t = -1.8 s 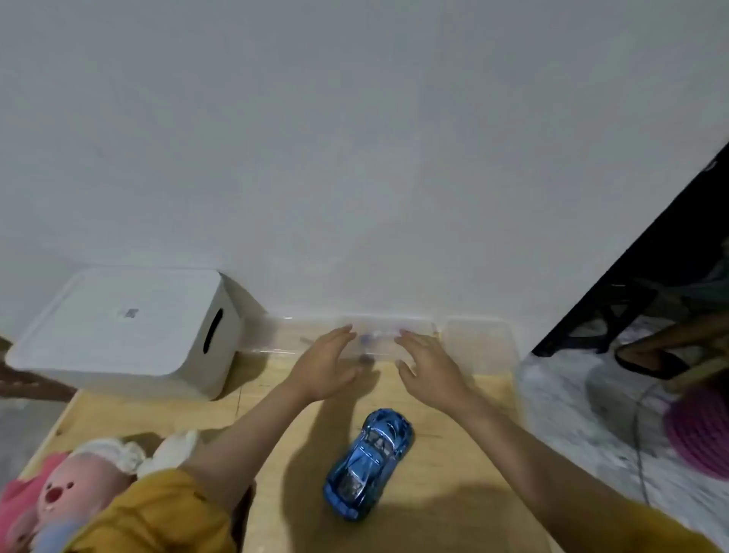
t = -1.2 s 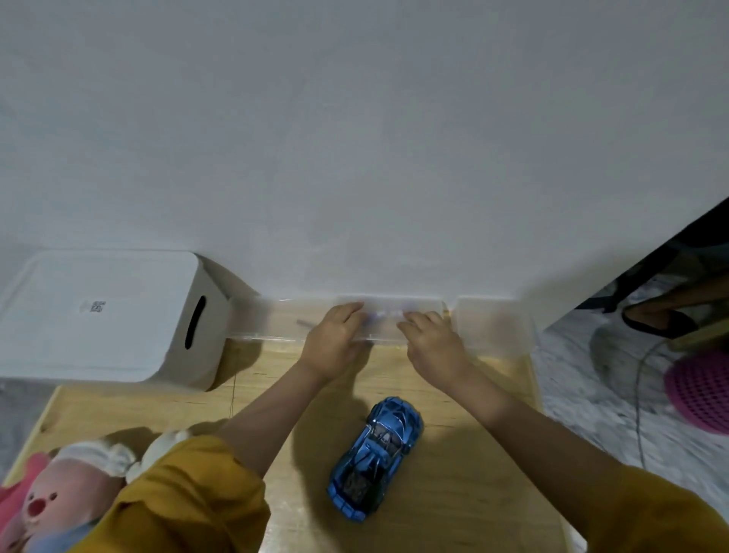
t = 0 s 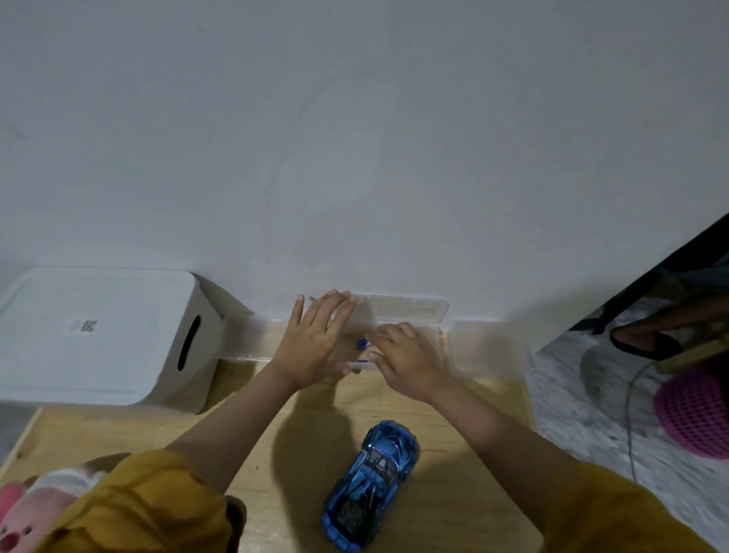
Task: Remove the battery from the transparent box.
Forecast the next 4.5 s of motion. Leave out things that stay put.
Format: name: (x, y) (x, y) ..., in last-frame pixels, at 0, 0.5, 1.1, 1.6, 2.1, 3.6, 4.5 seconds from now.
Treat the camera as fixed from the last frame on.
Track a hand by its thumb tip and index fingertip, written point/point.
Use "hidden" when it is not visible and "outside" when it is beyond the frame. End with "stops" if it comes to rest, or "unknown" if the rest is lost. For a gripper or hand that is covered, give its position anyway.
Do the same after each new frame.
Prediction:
bunch of blue and white batteries: (363, 344) (364, 352) (371, 349) (383, 348) (386, 335) hidden (396, 341)
right hand: (371, 354)/(370, 338) (363, 353)/(366, 354) (367, 346)/(375, 355) (375, 347)/(371, 340) (371, 337)/(371, 335) (377, 353)/(382, 360) (388, 344)/(385, 317)

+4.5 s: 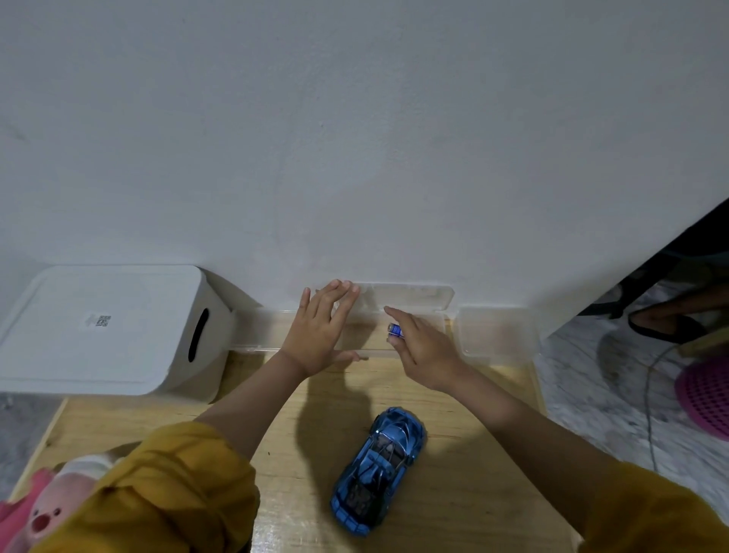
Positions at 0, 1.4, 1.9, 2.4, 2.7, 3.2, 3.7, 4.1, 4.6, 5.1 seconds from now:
clear plastic hinged box: (387, 320) (391, 326) (392, 328) (392, 333) stops
bunch of blue and white batteries: (395, 331) (440, 403) (456, 415) stops
left hand: (358, 369)/(349, 292) (354, 370)/(348, 292) (355, 365)/(351, 308) (352, 365)/(352, 354) (349, 359)/(355, 349) (266, 356)/(265, 318) (262, 347)/(267, 317) (254, 346)/(264, 315) (270, 356)/(255, 299) (273, 351)/(254, 290)
right hand: (390, 335)/(387, 308) (435, 405)/(435, 376) (420, 322)/(413, 300) (432, 373)/(406, 353) (420, 358)/(402, 342) (326, 350)/(323, 327) (300, 346)/(301, 327) (303, 346)/(303, 334) (291, 322)/(299, 300) (291, 317)/(303, 298)

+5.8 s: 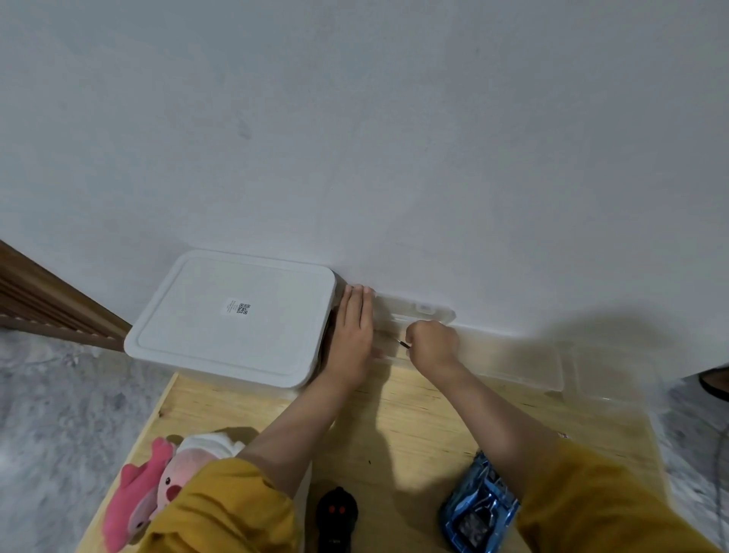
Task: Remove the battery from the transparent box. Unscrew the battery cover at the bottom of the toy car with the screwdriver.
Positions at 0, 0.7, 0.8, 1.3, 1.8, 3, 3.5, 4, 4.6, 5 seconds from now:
blue toy car: (480, 509) (480, 509) (480, 509) (480, 509) (502, 481) (491, 497) (494, 486) (488, 483) (492, 483) (535, 490)
small black screwdriver: (406, 344) (420, 341) (430, 352) (496, 435) (582, 522) (567, 506) (555, 501) (555, 495) (584, 511) outside
black battery cover: hidden hidden hidden hidden hidden hidden (516, 505) (508, 505) (509, 503) (558, 522)
left hand: (354, 339)/(363, 300) (384, 349)/(362, 289) (382, 348)/(363, 294) (429, 419)/(415, 355) (537, 550)/(508, 470) (505, 512)/(494, 482) (485, 502)/(484, 467) (505, 511)/(478, 442) (509, 521)/(489, 480) (552, 524)/(540, 500)
right hand: (420, 344)/(409, 342) (424, 347)/(418, 338) (436, 357)/(429, 349) (500, 444)/(498, 432) (588, 541)/(580, 530) (565, 515)/(561, 513) (543, 501)/(547, 511) (548, 496)/(548, 504) (573, 507)/(581, 522) (650, 529)/(657, 531)

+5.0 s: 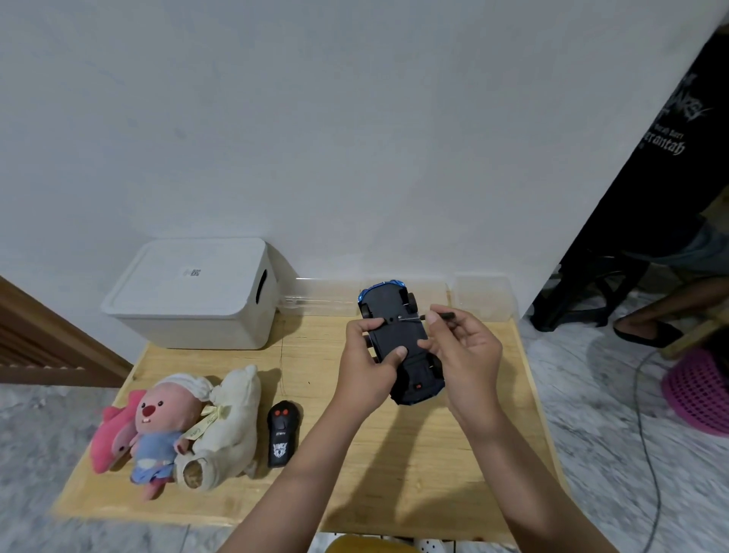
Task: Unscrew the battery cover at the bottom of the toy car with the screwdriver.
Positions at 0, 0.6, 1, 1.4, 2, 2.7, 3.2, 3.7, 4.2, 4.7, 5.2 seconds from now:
blue toy car: (400, 341) (393, 332) (389, 332) (385, 326) (384, 322) (389, 321) (380, 323) (370, 328) (362, 326) (364, 325) (350, 322)
small black screwdriver: (433, 317) (424, 308) (416, 306) (412, 301) (407, 292) (398, 279) (395, 277) (382, 284) (375, 282) (371, 280) (357, 281)
black battery cover: (399, 339) (393, 330) (388, 329) (385, 324) (385, 319) (388, 319) (380, 320) (370, 325) (363, 324) (364, 323) (351, 320)
left hand: (400, 346)/(383, 323) (398, 340)/(380, 314) (395, 339)/(376, 311) (392, 335)/(372, 306) (392, 330)/(372, 303) (403, 339)/(371, 300) (393, 339)/(364, 302) (380, 342)/(354, 308) (372, 341)/(348, 308) (372, 340)/(348, 307) (360, 335)/(336, 305)
right hand: (431, 313)/(431, 310) (439, 305)/(432, 303) (430, 306)/(423, 302) (428, 301)/(422, 297) (421, 292)/(412, 290) (407, 273)/(414, 260) (404, 278)/(411, 263) (395, 284)/(398, 270) (390, 281)/(391, 270) (385, 279)/(387, 269) (378, 277)/(375, 266)

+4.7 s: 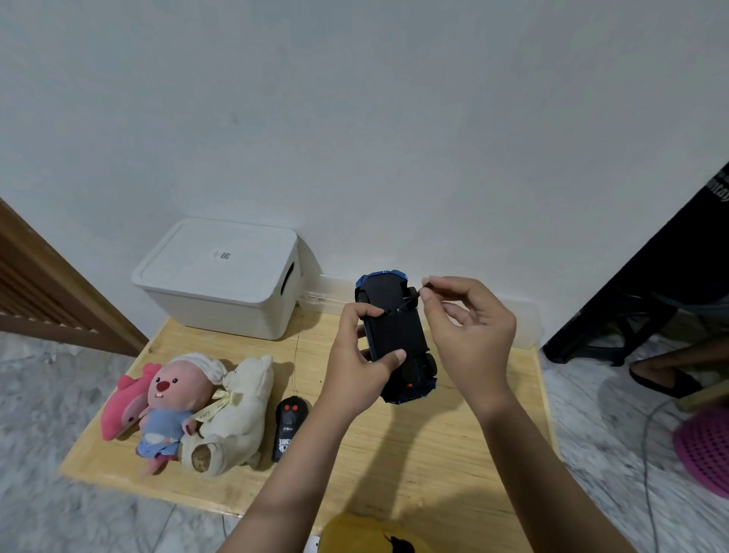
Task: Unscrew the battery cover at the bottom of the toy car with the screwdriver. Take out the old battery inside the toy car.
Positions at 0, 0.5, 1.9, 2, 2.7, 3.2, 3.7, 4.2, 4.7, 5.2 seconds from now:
blue toy car: (395, 335) (382, 330) (357, 366) (359, 368) (386, 362) (385, 352) (386, 357) (385, 375) (380, 378) (394, 373)
small black screwdriver: (419, 293) (405, 291) (474, 418) (476, 420) hidden hidden (467, 415) stops
black battery cover: (396, 333) (380, 327) (353, 360) (355, 363) (383, 357) (381, 345) (443, 370) (475, 468) (472, 467) (449, 464)
blue and white AA battery: hidden hidden hidden hidden hidden hidden (387, 346) (384, 361) (379, 365) (395, 361)
blue and white AA battery: hidden hidden hidden hidden hidden hidden (385, 366) (384, 381) (379, 386) (394, 383)
blue and white AA battery: hidden hidden hidden hidden hidden hidden (386, 355) (383, 371) (380, 376) (395, 372)
left hand: (401, 351)/(383, 314) (389, 345)/(371, 310) (360, 379)/(347, 346) (362, 381)/(349, 348) (387, 374)/(379, 341) (384, 367)/(382, 327) (391, 393)/(387, 331) (387, 415)/(380, 341) (381, 422)/(374, 345) (397, 421)/(392, 340)
right hand: (426, 292)/(432, 283) (419, 289)/(419, 277) (479, 431)/(481, 428) (481, 435)/(480, 432) (435, 366)/(435, 350) (401, 351)/(405, 338) (464, 377)/(468, 368) (489, 465)/(493, 457) (485, 461)/(492, 451) (417, 376)/(419, 365)

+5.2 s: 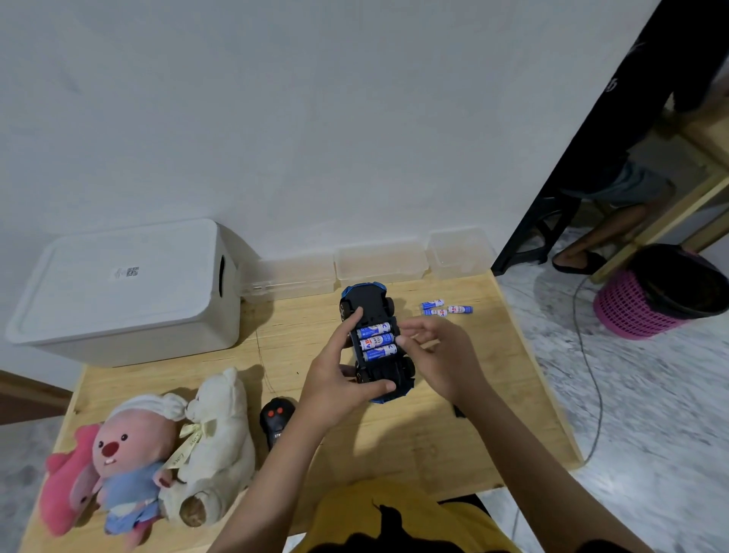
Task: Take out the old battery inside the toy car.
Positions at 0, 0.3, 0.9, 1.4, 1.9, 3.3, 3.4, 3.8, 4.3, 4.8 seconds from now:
blue toy car: (377, 342) (369, 331) (360, 313) (352, 312) (345, 313) (342, 313) (342, 314) (342, 310) (338, 312) (332, 319)
blue and white AA battery: (374, 330) (370, 321) (363, 304) hidden hidden (389, 325) (387, 329) (383, 329) (379, 330) (374, 331)
blue and white AA battery: (379, 352) (374, 343) (367, 325) (360, 323) (357, 323) (382, 323) (380, 325) (376, 323) (369, 321) (368, 326)
blue and white AA battery: (377, 341) (371, 332) (362, 316) (354, 314) (350, 314) (351, 318) (351, 318) (351, 314) (348, 317) (339, 323)
left hand: (394, 388)/(365, 309) (397, 378)/(361, 302) (393, 355)/(352, 286) (381, 354)/(337, 285) (380, 353)/(331, 286) (380, 351)/(331, 291) (380, 351)/(331, 291) (380, 354)/(332, 291) (374, 360)/(332, 295) (367, 362)/(321, 297)
right hand: (399, 337)/(398, 325) (385, 326)/(383, 313) (367, 297)/(379, 297) (396, 315)/(374, 312) (387, 323)/(370, 316) (357, 317)/(363, 308) (356, 318)/(360, 303) (347, 318)/(350, 310) (345, 325)/(359, 334) (338, 331)/(337, 306)

